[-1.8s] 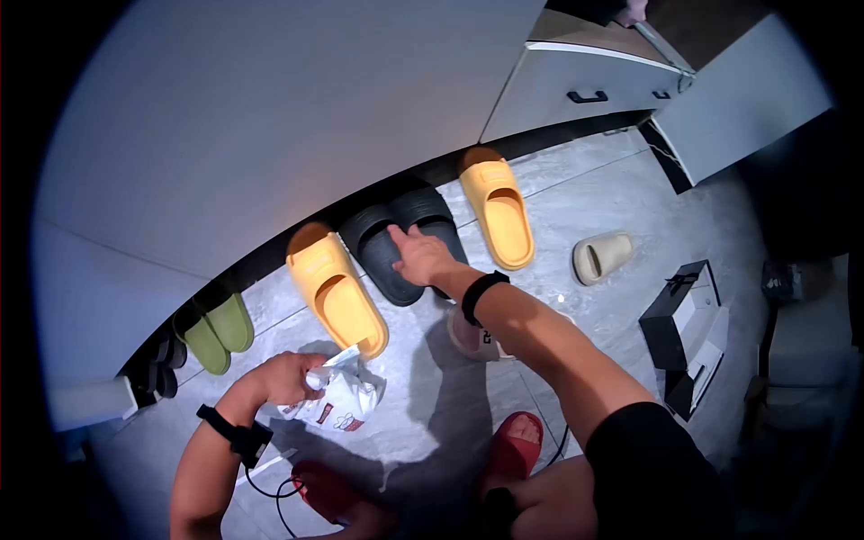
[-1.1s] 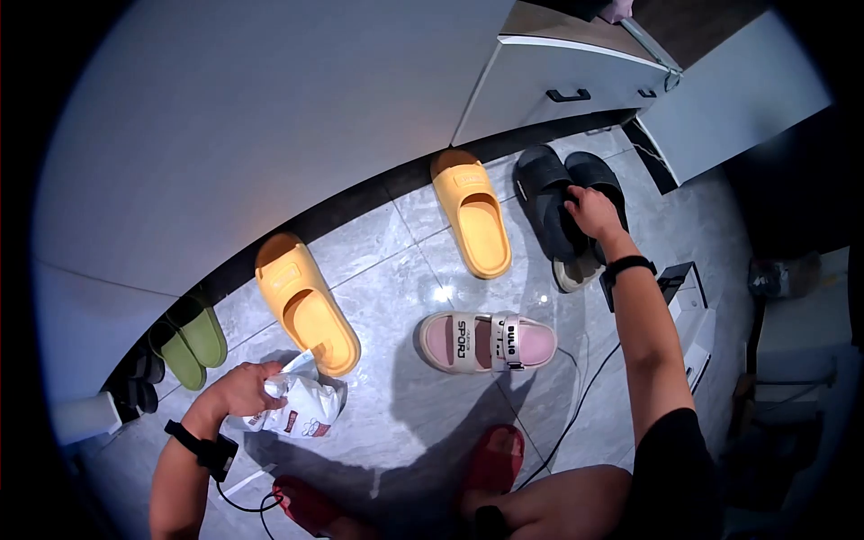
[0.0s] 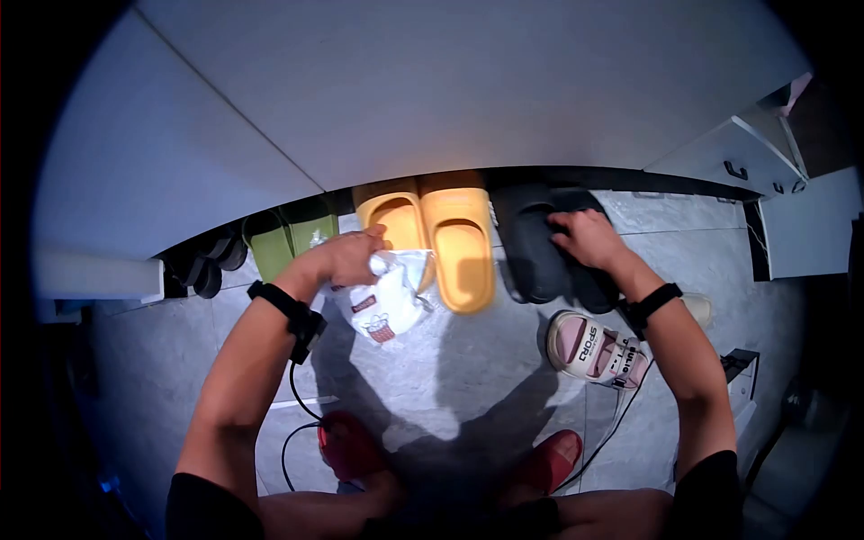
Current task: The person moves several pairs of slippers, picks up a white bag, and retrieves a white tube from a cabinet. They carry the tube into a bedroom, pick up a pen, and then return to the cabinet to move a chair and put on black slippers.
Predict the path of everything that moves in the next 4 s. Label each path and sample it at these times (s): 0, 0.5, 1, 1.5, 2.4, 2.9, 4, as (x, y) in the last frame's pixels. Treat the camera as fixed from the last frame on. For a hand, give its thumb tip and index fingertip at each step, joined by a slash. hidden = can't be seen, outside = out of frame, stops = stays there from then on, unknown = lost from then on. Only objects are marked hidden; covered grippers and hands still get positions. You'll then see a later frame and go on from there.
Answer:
pair of black slippers: (553, 246) (533, 238) (523, 235) (515, 221) stops
pink and white sport sandal: (599, 351) (599, 351) (599, 351) (599, 351) (592, 338) (623, 306) (628, 308)
beige slipper: (697, 310) (697, 310) (697, 310) (697, 310) (697, 310) (697, 310) (655, 234)
white plastic bag: (385, 300) (395, 326) (439, 342) (416, 353) stops
clear plastic pouch: (410, 266) (418, 299) (462, 303) (444, 320) (455, 326) (447, 325) (438, 325)
left hand: (373, 283)/(387, 257) (378, 320)/(390, 295) (425, 326)/(439, 290) (402, 341)/(414, 313) stops
right hand: (558, 239)/(553, 222) (538, 228)/(537, 214) (540, 238)/(533, 216) (648, 306)/(648, 290) (605, 359)/(608, 353) (629, 327)/(627, 323) (672, 280)/(671, 266)

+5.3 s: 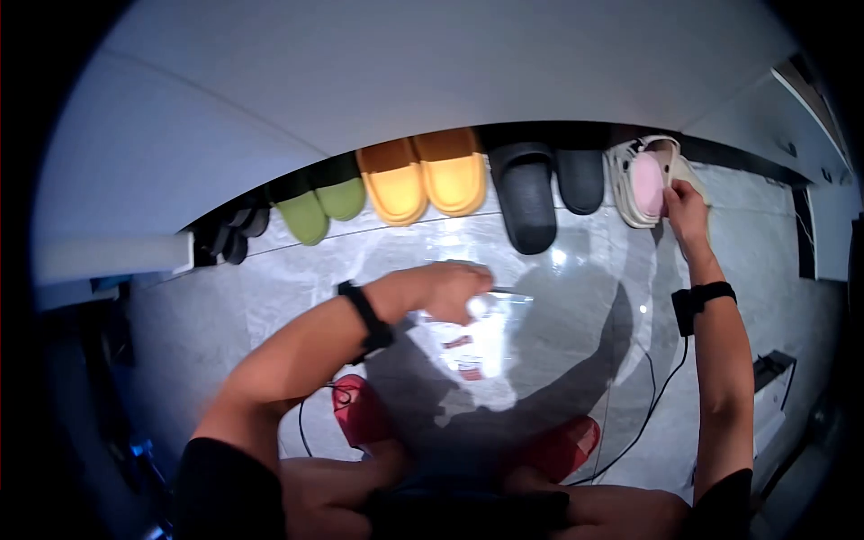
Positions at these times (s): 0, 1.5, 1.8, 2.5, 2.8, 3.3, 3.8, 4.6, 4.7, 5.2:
white plastic bag: (470, 344) (546, 430) hidden hidden hidden hidden hidden hidden hidden hidden
left hand: (467, 321)/(485, 290) (503, 448)/(480, 362) unknown
right hand: (669, 187)/(670, 189) (663, 535)/(710, 411) unknown

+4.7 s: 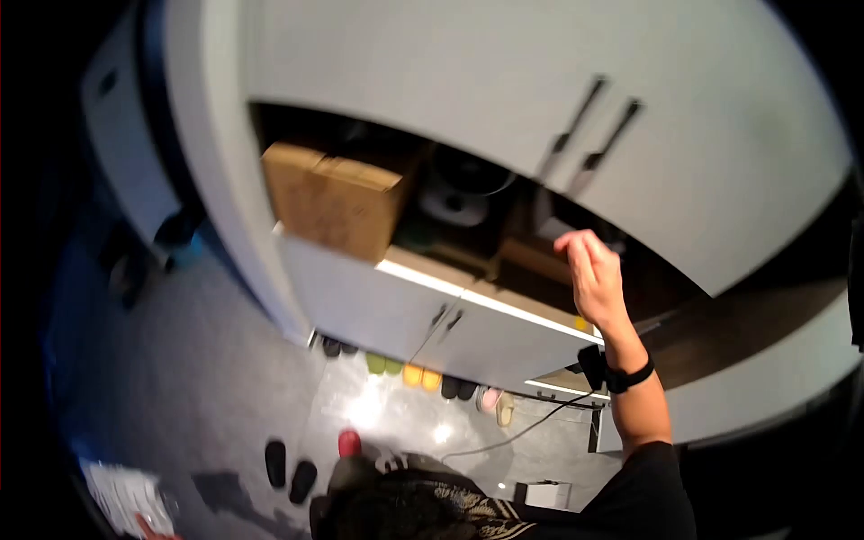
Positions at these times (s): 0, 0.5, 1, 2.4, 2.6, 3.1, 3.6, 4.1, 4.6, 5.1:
white plastic bag: (128, 499) (167, 311) (354, 246) (429, 486) (180, 480) (505, 404) (584, 523) (575, 509) (560, 499) (594, 474)
clear plastic pouch: hidden hidden hidden hidden hidden (117, 397) (522, 263) hidden hidden hidden
white cabinet door with black handle: (722, 155) (717, 168) (810, 398) (740, 416) stops
white cabinet door with black handle: (432, 67) (432, 67) (432, 67) outside (102, 120) stops
left hand: (137, 516)/(135, 505) (160, 345)/(159, 326) (311, 300)/(329, 234) outside/(295, 436) outside/(116, 413) (113, 391)/(121, 374) (506, 285)/(514, 266) (597, 205)/(609, 194) (585, 223)/(589, 207) (555, 300)/(551, 283)
right hand: (579, 243)/(568, 249) (628, 140)/(616, 134) outside/(747, 537) (485, 504)/(561, 372) (303, 529)/(313, 507) (517, 447)/(522, 448) outside (567, 528)/(567, 536) (554, 520)/(556, 528) (594, 499)/(597, 500)

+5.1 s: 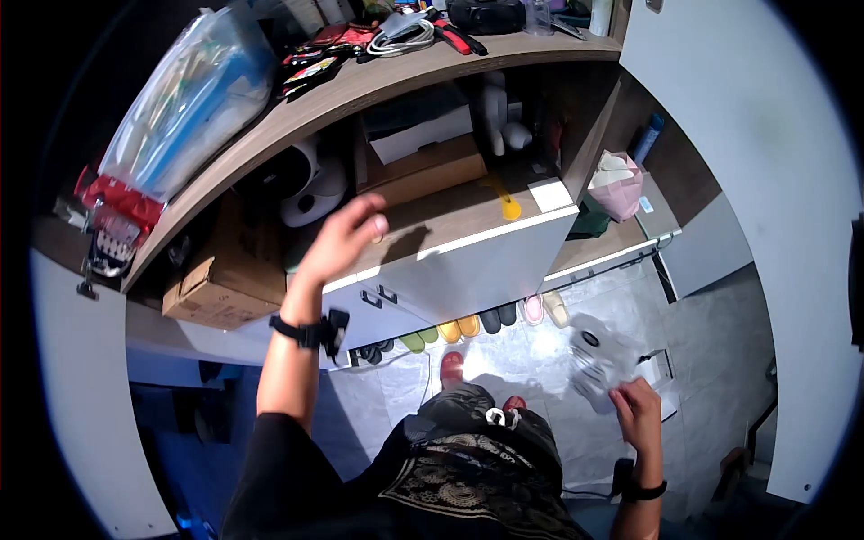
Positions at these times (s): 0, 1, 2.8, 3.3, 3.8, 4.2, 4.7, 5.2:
white plastic bag: (602, 362) (179, 170) hidden hidden hidden hidden hidden hidden
small crumpled blue and white wrapper: hidden hidden hidden hidden hidden (667, 264) (615, 274) (562, 284)
white cabinet door with black handle: (769, 175) (769, 175) (769, 175) (769, 175) (769, 175) (769, 175) (827, 261) (823, 293)
white cabinet door with black handle: (88, 391) (88, 391) (88, 391) (88, 391) (88, 391) (111, 433) (135, 339) (130, 372)
left hand: (384, 224)/(384, 207) (139, 456)/(107, 438) unknown
right hand: (616, 394)/(622, 393) (202, 181)/(202, 138) unknown

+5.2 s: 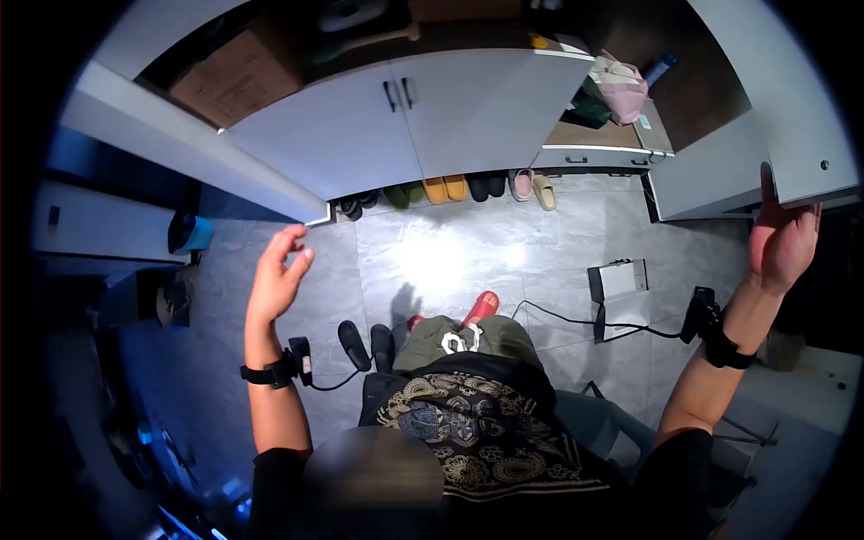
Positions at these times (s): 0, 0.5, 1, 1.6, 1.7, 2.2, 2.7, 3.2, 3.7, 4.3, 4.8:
small crumpled blue and white wrapper: (588, 70) (543, 73) (512, 315) (516, 323) (517, 324) (520, 329) (579, 335) (637, 280) (637, 280) (706, 251) (767, 295)
thin white strip: (408, 248) (408, 248) (408, 248) (408, 248) (408, 248) (445, 257) (516, 233) (622, 275) (625, 291) (687, 292) (748, 294)
patterned shoe box with white interior: (620, 300) (620, 300) (620, 300) (620, 300) (620, 300) (620, 300) (620, 300) (620, 300) (621, 299) (687, 272) (741, 320)
left hand: (310, 254)/(306, 232) (311, 304)/(311, 298) (340, 287)/(337, 289) (411, 257)/(402, 255) (412, 256)/(403, 254) (434, 260)/(431, 259) (502, 231)/(498, 228) (621, 270)/(619, 266) (610, 270)/(607, 265) (680, 231)/(677, 233) (749, 265)/(746, 267)
right hand: (808, 187)/(806, 155) (517, 71)/(510, 72) (522, 301)/(521, 302) (508, 349)/(508, 350) (505, 349)/(505, 351) (519, 320)/(520, 319) (594, 320)/(596, 323) (615, 335)/(614, 337) (565, 361)/(560, 363) (675, 335)/(668, 339) (719, 359)/(713, 357)

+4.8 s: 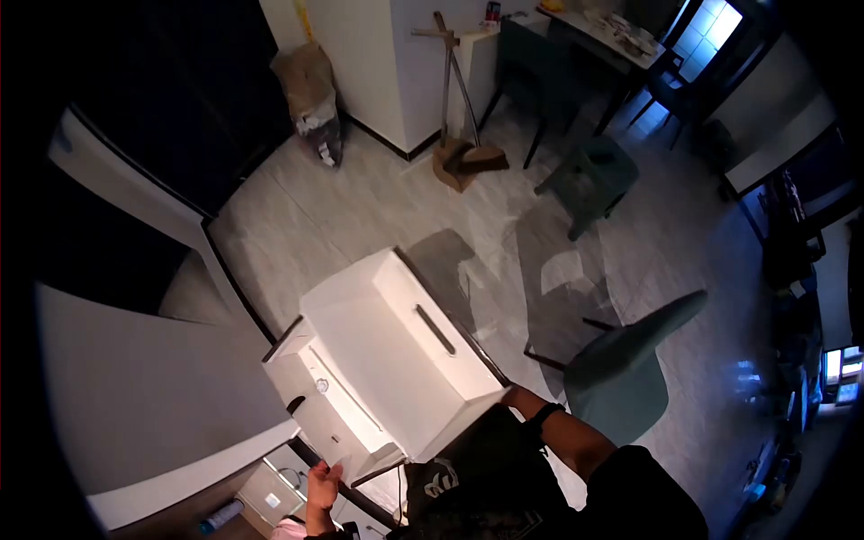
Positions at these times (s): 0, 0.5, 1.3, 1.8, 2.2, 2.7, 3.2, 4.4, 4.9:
thin white strip: (348, 396) (315, 273) hidden hidden hidden hidden hidden hidden hidden
patterned shoe box with white interior: (385, 364) (352, 246) (287, 161) (293, 123) (288, 106) (304, 57) (306, 32) (321, 72) (304, 71)
left hand: (338, 463)/(342, 459) (290, 344)/(291, 346) (234, 180)/(243, 176) (218, 101)/(233, 111) (238, 84)/(243, 92) (259, 43)/(268, 52) (271, 66)/(271, 68) (290, 86)/(291, 86) (281, 78)/(282, 77)
right hand: (472, 372)/(466, 365) (417, 214)/(412, 201) (301, 104)/(315, 122) (295, 76)/(292, 89) (275, 59)/(290, 67) (294, 28)/(311, 37) (275, 10)/outside (294, 40)/(311, 31) (282, 88)/(291, 95)

